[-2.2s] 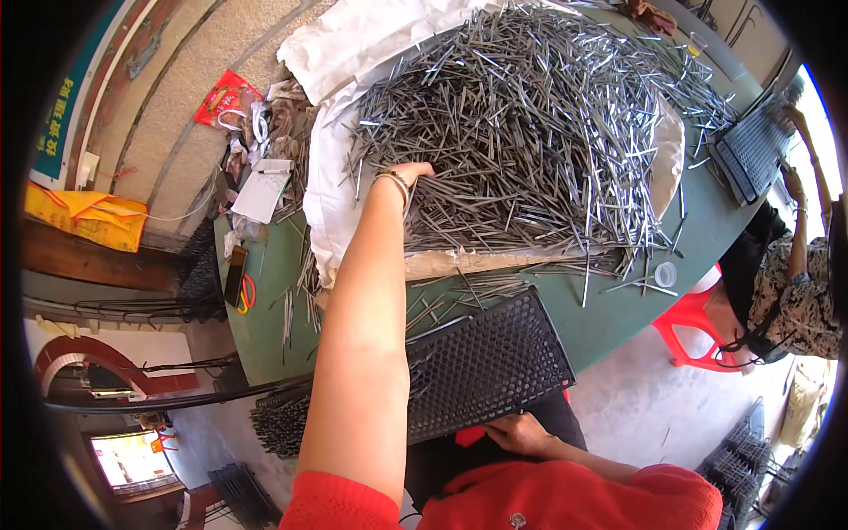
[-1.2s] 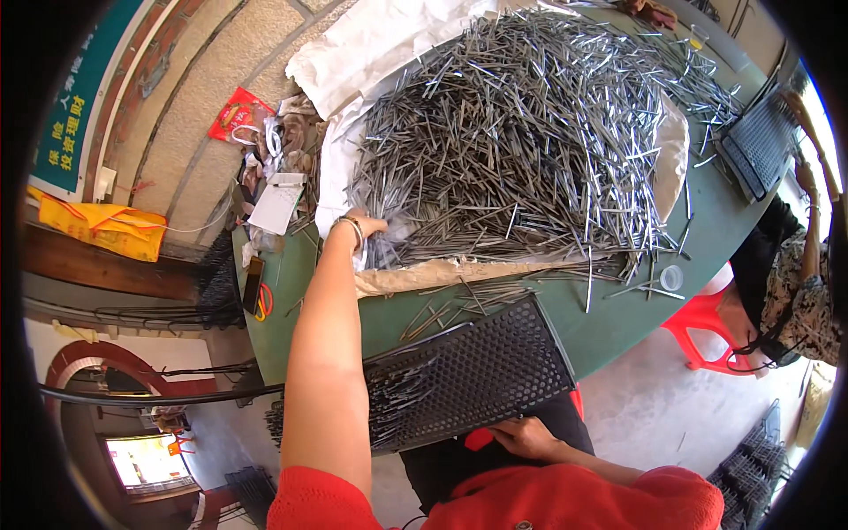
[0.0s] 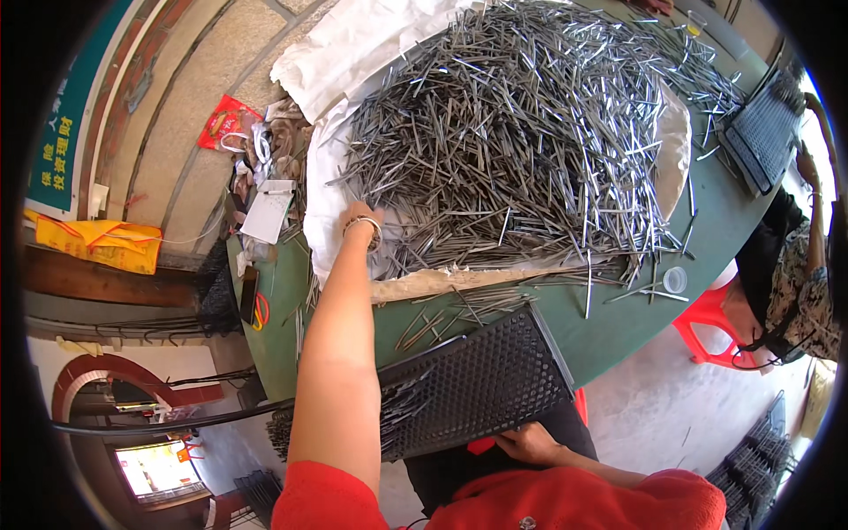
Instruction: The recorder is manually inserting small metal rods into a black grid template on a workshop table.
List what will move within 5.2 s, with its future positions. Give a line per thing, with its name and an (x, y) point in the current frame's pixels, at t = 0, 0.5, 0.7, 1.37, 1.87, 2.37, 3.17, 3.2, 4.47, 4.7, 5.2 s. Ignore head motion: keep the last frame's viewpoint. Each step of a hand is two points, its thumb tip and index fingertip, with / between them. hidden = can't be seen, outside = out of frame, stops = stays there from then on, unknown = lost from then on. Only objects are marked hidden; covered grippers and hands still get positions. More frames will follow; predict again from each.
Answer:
bundle of metal rods: hidden (365, 200) (359, 197) (323, 195) (351, 195) (319, 163) (356, 126) (352, 125) (389, 256) (328, 259) (436, 418)
left hand: (381, 212)/(361, 212) (382, 213)/(365, 211) (385, 214)/(363, 212) (344, 178)/(344, 186) (368, 180)/(345, 181) (316, 141)/(319, 148) (385, 104)/(383, 110) (380, 106)/(376, 112) (409, 234)/(416, 239) (361, 241)/(374, 240) (446, 413)/(454, 390)
right hand: (497, 441)/(493, 433) (497, 443)/(493, 433) (497, 443)/(492, 433) (497, 442)/(494, 434) (496, 443)/(492, 434) (503, 444)/(499, 435) (455, 113)/(427, 115) (446, 118)/(420, 117) (372, 166)/(369, 179) (455, 202)/(410, 214) (479, 369)/(452, 369)

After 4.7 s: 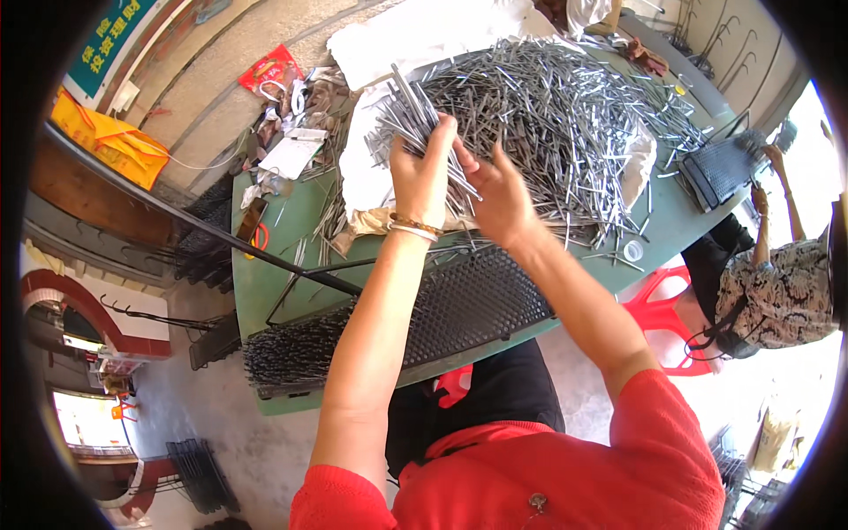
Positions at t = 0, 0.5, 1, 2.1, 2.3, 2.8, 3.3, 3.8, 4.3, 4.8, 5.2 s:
bundle of metal rods: (420, 136) (456, 295) (459, 370) (464, 362) (464, 362) (463, 363) (464, 362) (467, 359) stops
left hand: (452, 127)/(455, 134) (469, 283)/(475, 268) (480, 377)/(486, 361) (479, 367)/(488, 359) (479, 368)/(488, 361) (479, 368)/(488, 360) (480, 368)/(489, 359) (483, 370)/(489, 359) (492, 374)/(497, 363) (490, 371)/(498, 359) (486, 367)/(495, 360)
right hand: (495, 141)/(456, 149) (496, 256)/(468, 264) (462, 322)/(464, 325) (447, 252)/(450, 244) (440, 259)/(443, 253) (437, 264)/(441, 257) (440, 262)/(443, 254) (446, 266)/(449, 253) (449, 338)/(448, 330) (467, 235)/(469, 225) (461, 239)/(462, 232)

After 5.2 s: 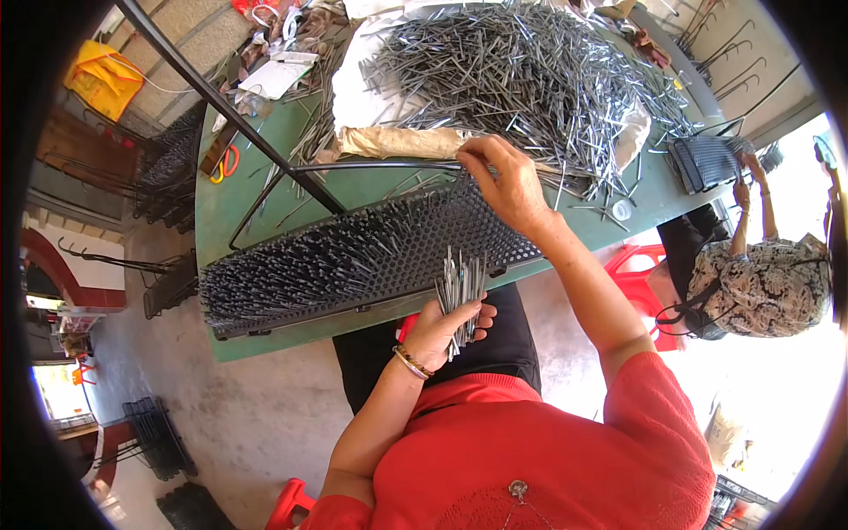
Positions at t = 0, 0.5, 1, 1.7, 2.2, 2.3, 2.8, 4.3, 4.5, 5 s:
bundle of metal rods: (461, 293) (459, 293) (456, 294) (453, 288) (452, 289) (454, 291) (452, 292) (444, 292) stops
few thin metal rods: hidden hidden hidden hidden (489, 223) (493, 189) (472, 180) hidden hidden hidden
few thin metal rods: hidden hidden hidden hidden hidden hidden hidden (463, 218) (448, 189) hidden
left hand: (476, 303)/(484, 298) (477, 304)/(482, 298) (473, 303)/(479, 292) (474, 293)/(477, 277) (471, 292)/(474, 284) stops
right hand: (467, 159)/(469, 152) (459, 167)/(461, 160) (461, 178)/(460, 168) (467, 250)/(468, 253) (499, 186)/(492, 189) (506, 162)/(499, 162) (482, 156)/(484, 146) (470, 190)/(469, 189) (454, 172)/(457, 165) (444, 175)/(448, 167)

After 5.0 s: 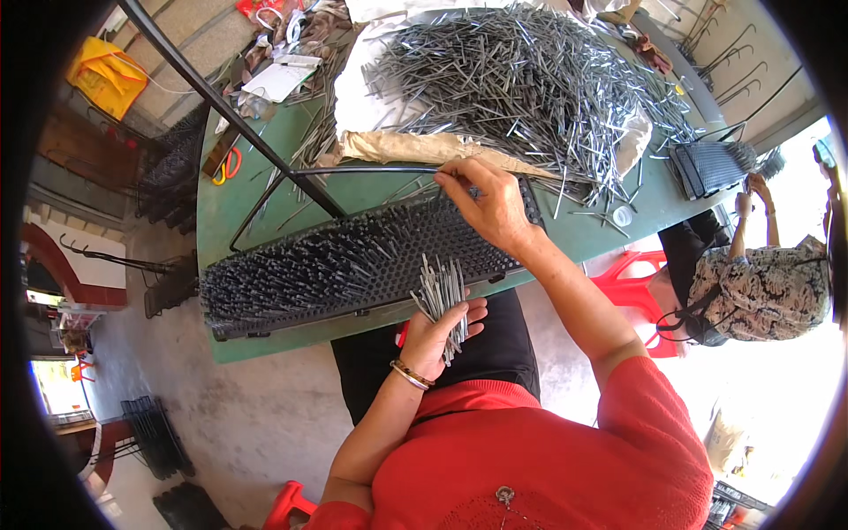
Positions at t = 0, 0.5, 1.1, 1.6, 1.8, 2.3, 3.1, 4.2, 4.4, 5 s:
few thin metal rods: hidden hidden hidden (464, 267) (470, 220) hidden hidden hidden hidden hidden
right hand: (443, 180)/(448, 172) (441, 187)/(442, 176) (442, 202)/(441, 189) (463, 240)/(462, 244) (480, 189)/(475, 186) (465, 179)/(464, 167) (463, 184)/(461, 171) (454, 232)/(449, 220) (447, 196)/(447, 173) (432, 202)/(429, 184)

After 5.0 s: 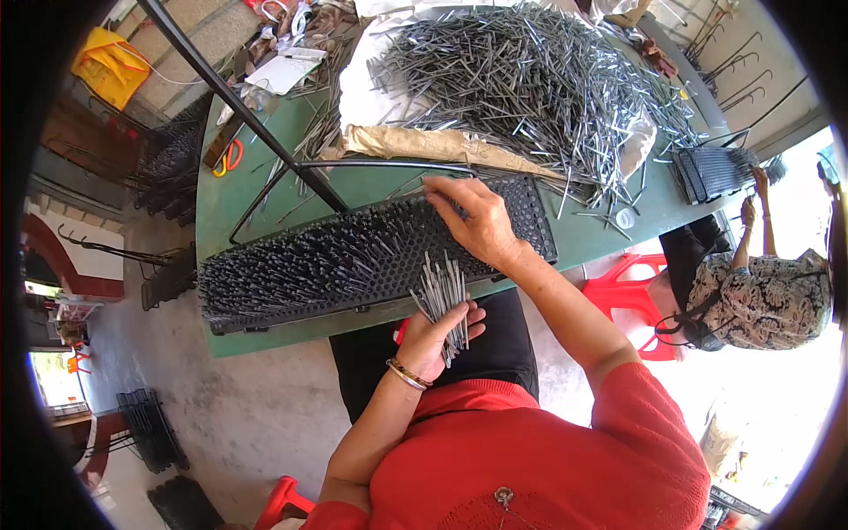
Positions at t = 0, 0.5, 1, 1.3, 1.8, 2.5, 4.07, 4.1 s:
right hand: (437, 199)/(434, 180) (452, 270)/(463, 267) (461, 181)/(458, 171) (449, 182)/(447, 169) (447, 191)/(447, 172) (446, 207)/(438, 188) (436, 188)/(437, 174) (435, 188)/(436, 174)

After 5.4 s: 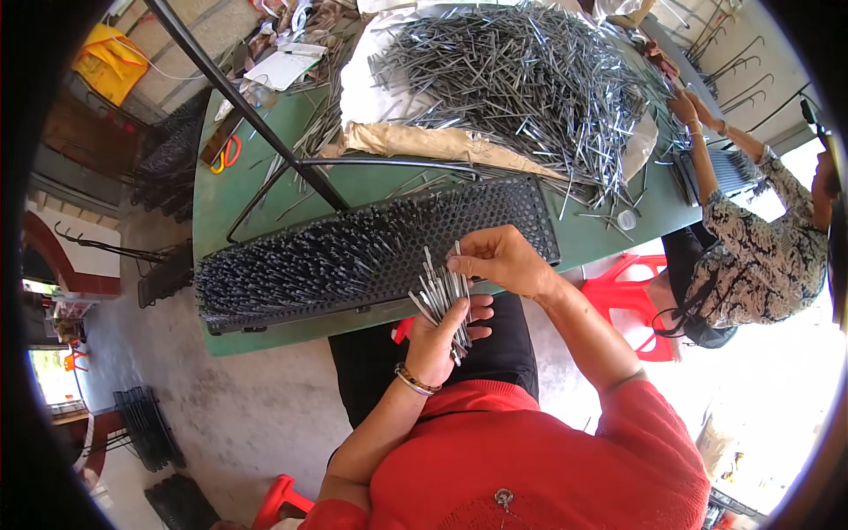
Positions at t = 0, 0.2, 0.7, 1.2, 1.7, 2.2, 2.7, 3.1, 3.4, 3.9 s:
few thin metal rods: (461, 272) (464, 258) (470, 191) hidden hidden hidden hidden hidden hidden hidden
left hand: (462, 300)/(469, 285) (457, 298)/(466, 286) (467, 308)/(476, 298) (467, 310)/(476, 299) (466, 307)/(475, 296) (465, 306)/(474, 296) (466, 303)/(476, 295) stops
right hand: (451, 264)/(450, 263) (462, 237)/(460, 239) (474, 175)/(477, 169) (462, 198)/(460, 183) (463, 196)/(463, 187) (482, 176)/(482, 169) (495, 170)/(498, 163) (495, 175)/(497, 166) (482, 191)/(480, 181) (463, 187)/(467, 183)

